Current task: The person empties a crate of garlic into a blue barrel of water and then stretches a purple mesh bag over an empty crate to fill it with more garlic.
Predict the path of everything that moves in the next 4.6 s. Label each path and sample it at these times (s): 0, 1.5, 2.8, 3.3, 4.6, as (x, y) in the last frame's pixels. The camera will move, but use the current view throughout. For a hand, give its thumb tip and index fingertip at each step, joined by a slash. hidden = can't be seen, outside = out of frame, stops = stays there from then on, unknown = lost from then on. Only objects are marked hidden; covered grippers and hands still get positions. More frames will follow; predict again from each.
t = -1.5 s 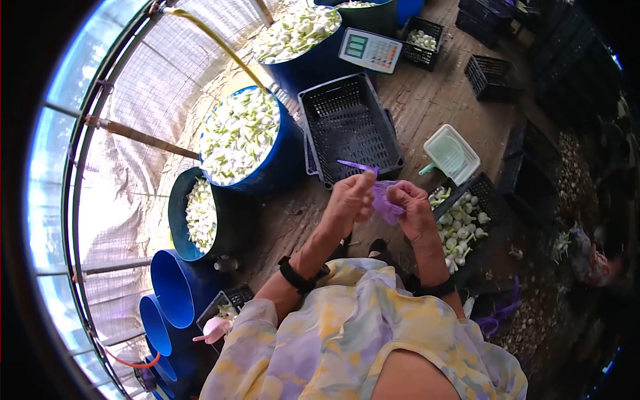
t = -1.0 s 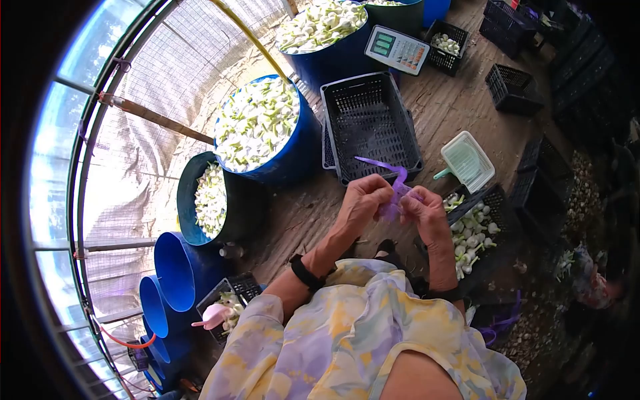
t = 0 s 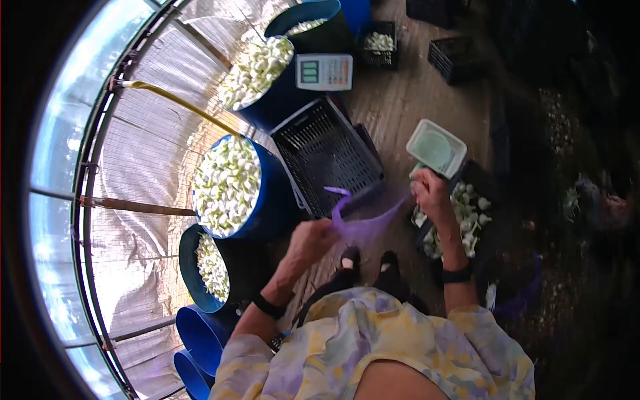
purple mesh bag: (360, 224) (349, 223) (320, 168) (309, 147) (304, 154)
left hand: (333, 230)/(330, 232) (285, 240)/(284, 242) (275, 178)/(278, 180) (278, 151)/(272, 145) (229, 148)/(229, 151)
right hand: (413, 189)/(412, 184) (430, 189)/(431, 196) (356, 141)/(356, 144) (312, 130)/(313, 132) (414, 153)/(413, 154)

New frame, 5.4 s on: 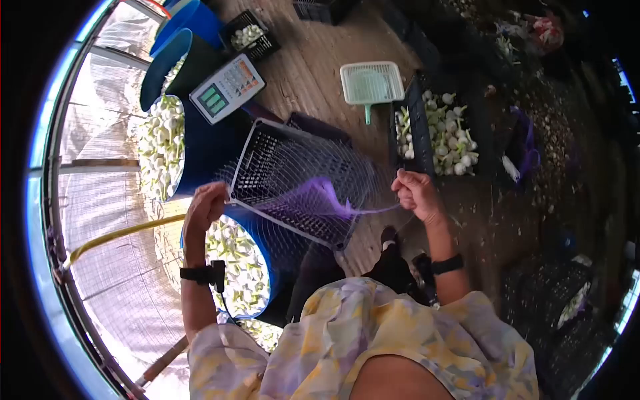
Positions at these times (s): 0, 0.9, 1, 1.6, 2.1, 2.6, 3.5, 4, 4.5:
purple mesh bag: (315, 192) (323, 158) (326, 158) (319, 150) (315, 170) (312, 193) (313, 195) (319, 183) (430, 250)
empty black plastic crate: (302, 183) (302, 183) (302, 183) (302, 183) (302, 183) (308, 179) (313, 172) (332, 163) (456, 219)
left hand: (217, 184)/(220, 199) (265, 100)/(260, 107) (267, 100)/(262, 107) (249, 134)/(247, 142) (236, 158)/(236, 163) (231, 181)/(231, 182) (248, 163)/(253, 162) (246, 159)/(256, 161) (365, 215)/(361, 205)
right hand: (403, 171)/(401, 185) (394, 141)/(392, 153) (395, 141)/(393, 153) (384, 170)/(377, 179) (373, 195)/(365, 200) (361, 222)/(352, 224) (376, 190)/(371, 189) (402, 189)/(401, 184) (500, 315)/(504, 310)

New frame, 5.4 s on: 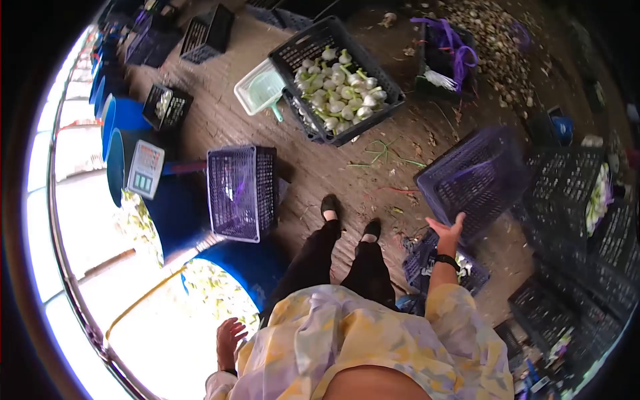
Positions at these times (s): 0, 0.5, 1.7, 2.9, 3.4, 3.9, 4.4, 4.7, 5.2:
purple mesh bag: (472, 178) (451, 168) stops
empty black plastic crate: (472, 182) (458, 176) stops
black crate of garlic: (337, 83) (337, 83) (321, 73) (223, 195) (221, 331) (206, 331) (228, 347) (269, 376) outside
left hand: (230, 320)/(236, 319) (243, 307)/(249, 309) (302, 101)/(301, 107) (223, 308)/(217, 300) (250, 390)/(241, 383) (237, 388)/(229, 379) outside/(257, 394) outside outside
right hand: (459, 215)/(446, 217) (397, 196)/(396, 198) (365, 122)/(367, 121) (301, 163)/(305, 170) (278, 263)/(276, 258) (262, 264)/(259, 258) (285, 266)/(280, 261) (304, 284)/(299, 280) (302, 334)/(306, 334)

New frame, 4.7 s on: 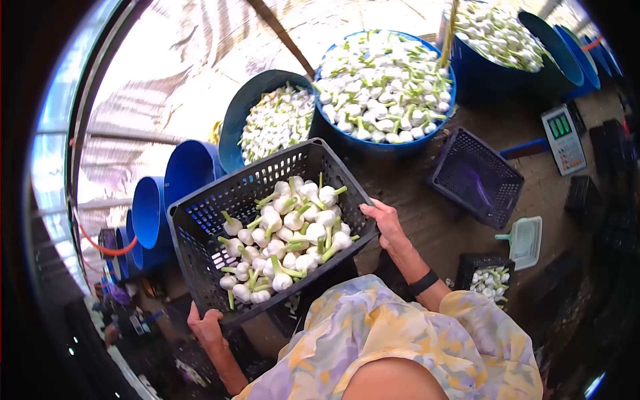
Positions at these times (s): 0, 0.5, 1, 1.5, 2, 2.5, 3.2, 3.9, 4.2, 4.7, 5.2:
black crate of garlic: (275, 233) (211, 266) (210, 246) (219, 194) (225, 197) (244, 265) (254, 269) (226, 207) (231, 185) (240, 176) (308, 179)
left hand: (215, 315)/(207, 294) (186, 319)/(184, 310) (178, 289)/(174, 279) (187, 232)/(181, 225) (192, 229)/(187, 225) (214, 286)/(202, 285) (227, 299)/(215, 296) (206, 233)/(197, 226) (213, 211)/(204, 209) (216, 218)/(208, 215) (246, 216)/(235, 202)
right hand: (363, 208)/(359, 201) (273, 225)/(273, 227) (275, 206)/(274, 211) (282, 162)/(280, 166) (284, 166)/(284, 170) (303, 201)/(308, 200) (308, 204)/(312, 200) (284, 175)/(287, 175) (287, 163)/(291, 162) (291, 154)/(295, 153) (364, 195)/(366, 197)

